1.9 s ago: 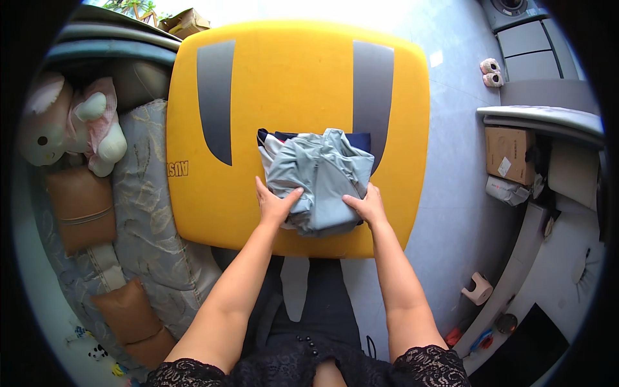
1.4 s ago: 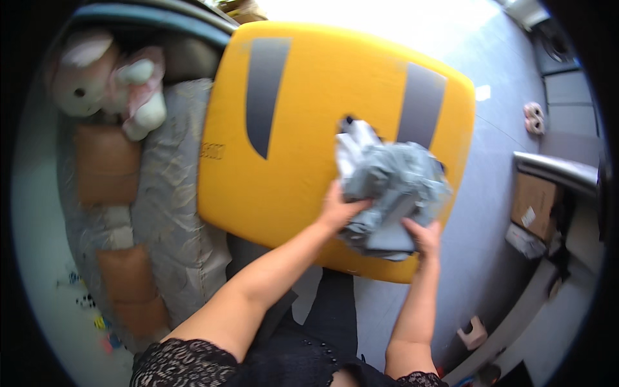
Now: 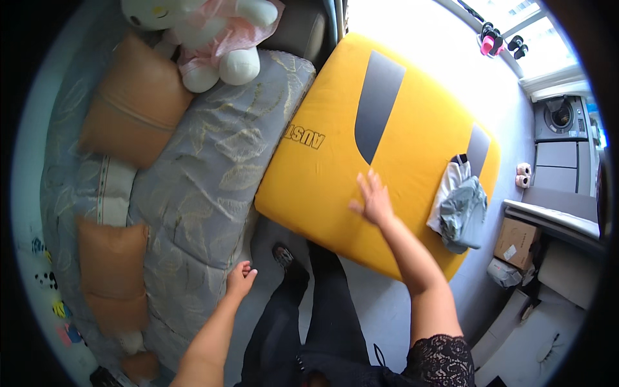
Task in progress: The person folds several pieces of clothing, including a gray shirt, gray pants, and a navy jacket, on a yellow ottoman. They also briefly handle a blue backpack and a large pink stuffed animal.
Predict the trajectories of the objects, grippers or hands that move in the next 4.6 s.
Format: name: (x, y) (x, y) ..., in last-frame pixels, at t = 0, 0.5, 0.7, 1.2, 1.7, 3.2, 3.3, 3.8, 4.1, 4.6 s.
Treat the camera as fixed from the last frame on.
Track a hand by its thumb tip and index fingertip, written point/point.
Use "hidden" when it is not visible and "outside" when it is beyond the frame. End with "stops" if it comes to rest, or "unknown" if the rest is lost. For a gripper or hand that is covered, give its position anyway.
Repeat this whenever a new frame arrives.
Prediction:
left hand: (256, 270)/(249, 261) (292, 182)/(282, 164) (335, 154)/(333, 130) (341, 160)/(340, 135) unknown
right hand: (353, 201)/(365, 173) (305, 279)/(294, 268) (368, 140)/(366, 128) (386, 72)/(385, 68) (390, 47)/(393, 48) (437, 148)/(441, 142) (480, 146)/(486, 145) (464, 137)/(467, 133) (459, 120)/(458, 113) (492, 201)/(499, 200)

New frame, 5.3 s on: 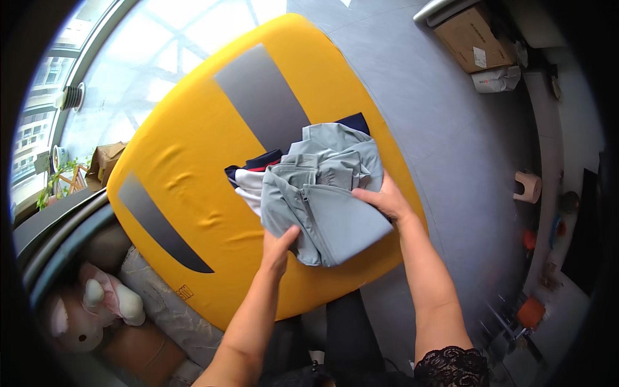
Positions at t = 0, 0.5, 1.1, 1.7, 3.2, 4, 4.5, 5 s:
stack of folded clothes: (317, 190) (172, 212) (179, 216) stops
large pink stuffed rabbit: (89, 312) (89, 312) (89, 312) (89, 312) (89, 312) (89, 312) (83, 307) (89, 299)
left hand: (286, 222)/(272, 206) (160, 237)/(161, 229) (307, 280)/(287, 243) (300, 276)/(281, 244) (283, 328)/(268, 319) (187, 374)/(180, 367) (221, 384)/(217, 378) (158, 380)/(150, 384)
right hand: (355, 192)/(365, 163) (191, 213)/(193, 173) (292, 222)/(282, 204) (322, 279)/(319, 262) (323, 304)/(313, 296) (190, 348)/(183, 335) unknown

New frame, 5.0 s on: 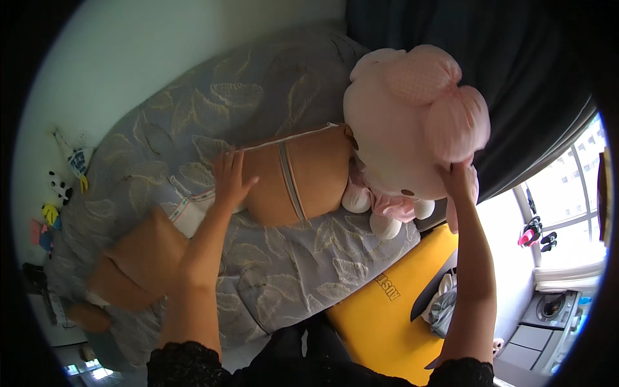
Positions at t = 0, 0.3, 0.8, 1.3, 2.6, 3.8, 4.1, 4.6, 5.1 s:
large pink stuffed rabbit: (401, 145) (431, 163) (438, 198) (437, 193) (407, 234) (377, 318) (355, 328) (353, 347) (369, 339)
brown cushion: (290, 177) (282, 177) (255, 167) (267, 168) (268, 178) stops
left hand: (256, 181)/(245, 155) (251, 172)/(247, 164) (209, 184)/(197, 182) (272, 206)/(265, 196) (304, 254)/(269, 182) (361, 373)/(388, 370) outside outside outside
right hand: (440, 166)/(451, 161) (476, 221)/(482, 212) (448, 265)/(464, 252) (454, 255)/(466, 245) (471, 335)/(483, 325) outside outside/(411, 376) (347, 386)/(356, 374) (438, 364)/(438, 353)

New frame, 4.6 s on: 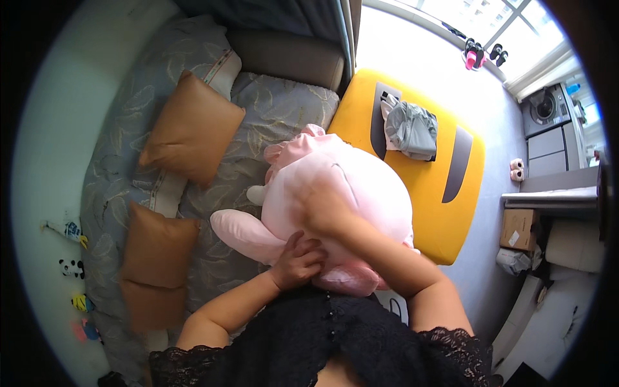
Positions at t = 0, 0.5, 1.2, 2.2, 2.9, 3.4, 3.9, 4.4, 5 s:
large pink stuffed rabbit: (329, 203) (356, 195) (320, 130) (302, 119) (278, 127) (237, 40) (234, 28) (234, 29) (249, 42)
brown cushion: (193, 128) (193, 128) (193, 128) (193, 128) (193, 128) (193, 128) (193, 128) (182, 132) (180, 153)
left hand: (316, 270)/(316, 269) (299, 194)/(302, 193) (271, 59)/(266, 64) (238, 75)/(234, 75) (224, 151)/(217, 146) (214, 75)/(233, 73) (214, 37)/(221, 48) (222, 100)/(219, 90) (224, 119)/(216, 109)
right hand: (303, 211)/(302, 193) (411, 157)/(409, 153) (364, 177)/(378, 171) (317, 259)/(315, 251) (390, 80)/(395, 82) (375, 28)/(377, 33) (269, 23)/(286, 20) (277, 50)/(289, 38) (286, 83)/(300, 88)

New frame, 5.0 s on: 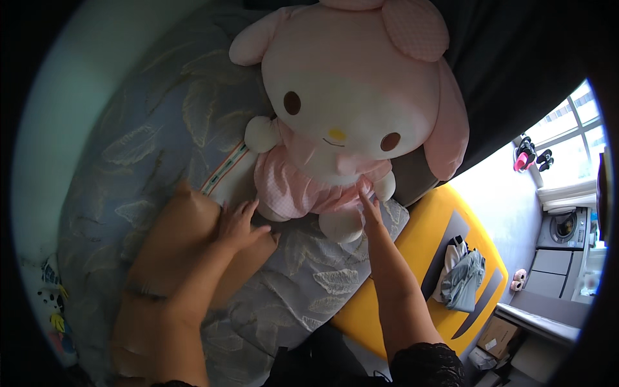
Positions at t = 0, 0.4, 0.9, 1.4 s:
left hand: (265, 229)/(253, 200) (301, 198)/(290, 185) (292, 232)/(271, 213) (181, 283)/(176, 276)
right hand: (361, 190)/(370, 191) (373, 150)/(371, 142) (374, 198)/(380, 199) (233, 242)/(234, 217)

